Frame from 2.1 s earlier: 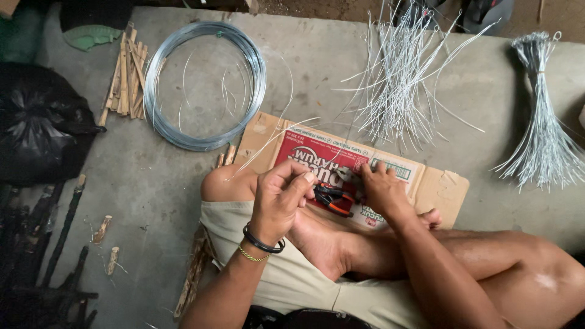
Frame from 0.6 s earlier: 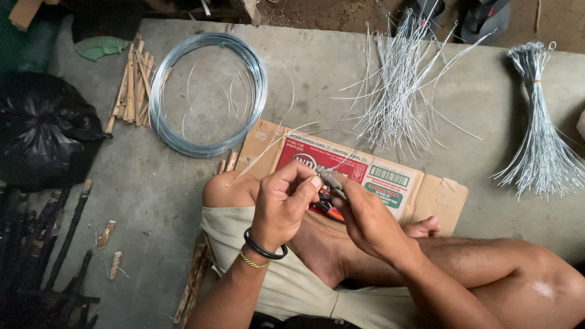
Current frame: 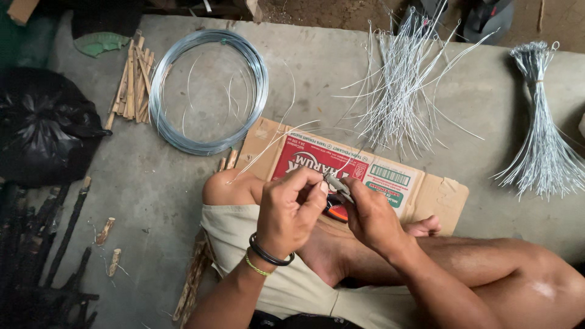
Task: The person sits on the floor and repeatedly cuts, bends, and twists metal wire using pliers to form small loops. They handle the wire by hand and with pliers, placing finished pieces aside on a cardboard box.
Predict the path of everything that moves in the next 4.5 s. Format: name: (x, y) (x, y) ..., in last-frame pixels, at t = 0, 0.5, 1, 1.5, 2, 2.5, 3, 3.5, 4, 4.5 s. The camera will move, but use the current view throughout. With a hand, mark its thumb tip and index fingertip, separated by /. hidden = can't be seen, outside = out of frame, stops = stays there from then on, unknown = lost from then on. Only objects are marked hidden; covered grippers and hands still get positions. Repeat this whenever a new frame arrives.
grey metal pliers: (342, 189) (343, 195) (331, 202) (330, 208) (327, 210) (332, 197) (333, 196) (329, 188) (324, 185) (355, 191)
thin wire piece with twisted loop: (342, 166) (332, 184) (337, 191) (358, 188) (364, 183) (345, 167) (349, 162) (359, 147) (323, 154) (306, 165)
left hand: (324, 184)/(320, 189) (319, 193)/(329, 212) (316, 205)/(314, 217) (319, 209)/(317, 223) (320, 210)/(321, 223) (320, 191)/(322, 204) (322, 190)/(322, 204) (320, 182)/(326, 192) (313, 169)/(311, 179) (304, 174)/(302, 178)
right hand: (344, 200)/(343, 180) (346, 201)/(343, 188) (350, 210)/(328, 187) (357, 209)/(339, 190) (359, 210)/(347, 196) (341, 210)/(340, 198) (343, 209)/(341, 192) (345, 200)/(350, 196) (331, 198)/(339, 193) (353, 232)/(349, 224)

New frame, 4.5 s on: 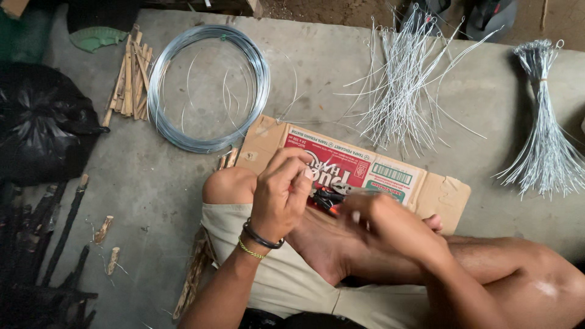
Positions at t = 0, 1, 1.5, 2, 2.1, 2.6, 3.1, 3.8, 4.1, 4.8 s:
orange and black wire cutters: (327, 200) (327, 200) (327, 200) (327, 200) (327, 200) (325, 198) (323, 197) (328, 184) (333, 182) (326, 190)
thin wire piece with twisted loop: (310, 161) (345, 185) (254, 165) (233, 193) (233, 193) (314, 193) (301, 172) (317, 171) (320, 170) (321, 176)
left hand: (308, 171)/(305, 174) (354, 186)/(355, 185) (191, 139)/(190, 142) (158, 187)/(158, 188) (161, 186)/(137, 183) (309, 200)/(306, 197) (297, 174)/(303, 168) (311, 172)/(315, 168) (314, 175)/(317, 172) (316, 180)/(322, 174)
right hand: (354, 229)/(351, 222) (354, 205)/(342, 210) (346, 195)/(336, 190) (323, 203)/(317, 194) (320, 205)/(317, 197) (319, 201)/(323, 185) (334, 209)/(335, 190) (320, 198)/(322, 176) (322, 195)/(327, 176) (318, 202)/(324, 184)

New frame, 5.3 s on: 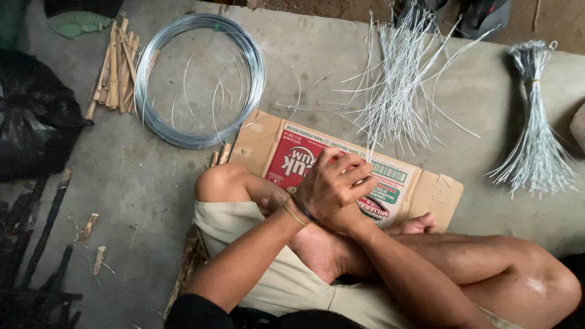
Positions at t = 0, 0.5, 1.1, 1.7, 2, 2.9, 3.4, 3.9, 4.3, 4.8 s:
thin cut length of wire: hidden (312, 109) (290, 134) (283, 121) (340, 119) (317, 205) (229, 247) (210, 240) (237, 266) hidden
coil of silver wire: (198, 81) (198, 81) (198, 81) (198, 81) (198, 81) (198, 81) (198, 81) (198, 81) (216, 85) (182, 98)
left hand: (365, 187)/(371, 180) (319, 135)/(339, 110) (261, 172)/(264, 158) (278, 153)/(276, 145) (286, 160)/(283, 150) (308, 207)/(305, 202) (261, 256)/(254, 249) (230, 240)/(225, 237) (258, 263)/(254, 258) (216, 167)/(224, 159)
right hand: (307, 204)/(307, 183) (315, 210)/(316, 188) (303, 157)/(302, 142) (300, 100)/(293, 80) (397, 93)/(405, 81) (316, 202)/(304, 169) (287, 62)/(307, 38) (281, 47)/(289, 31) (272, 73)/(266, 59) outside

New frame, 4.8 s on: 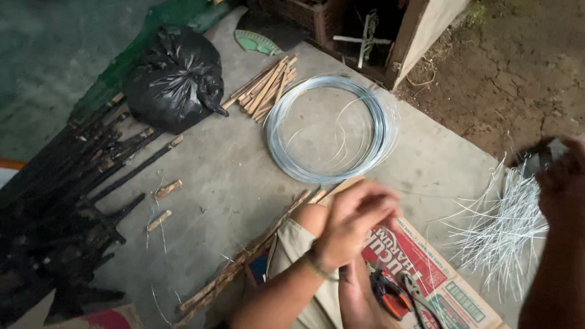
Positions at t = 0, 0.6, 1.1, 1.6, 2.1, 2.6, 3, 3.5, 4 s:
coil of silver wire: (327, 130) (334, 161) (335, 148) (336, 155) (338, 166) (361, 146) (363, 148) (364, 147) (369, 151)
left hand: (388, 204)/(395, 202) (461, 225)/(465, 236) outside unknown
right hand: (574, 147)/(559, 147) (432, 315)/(418, 300) (376, 284)/(345, 254) (352, 277)/(325, 253) (524, 314)/(530, 304) (533, 311)/(541, 307) (546, 315)/(554, 315) (513, 313)/(522, 312) (485, 328)/(536, 308)

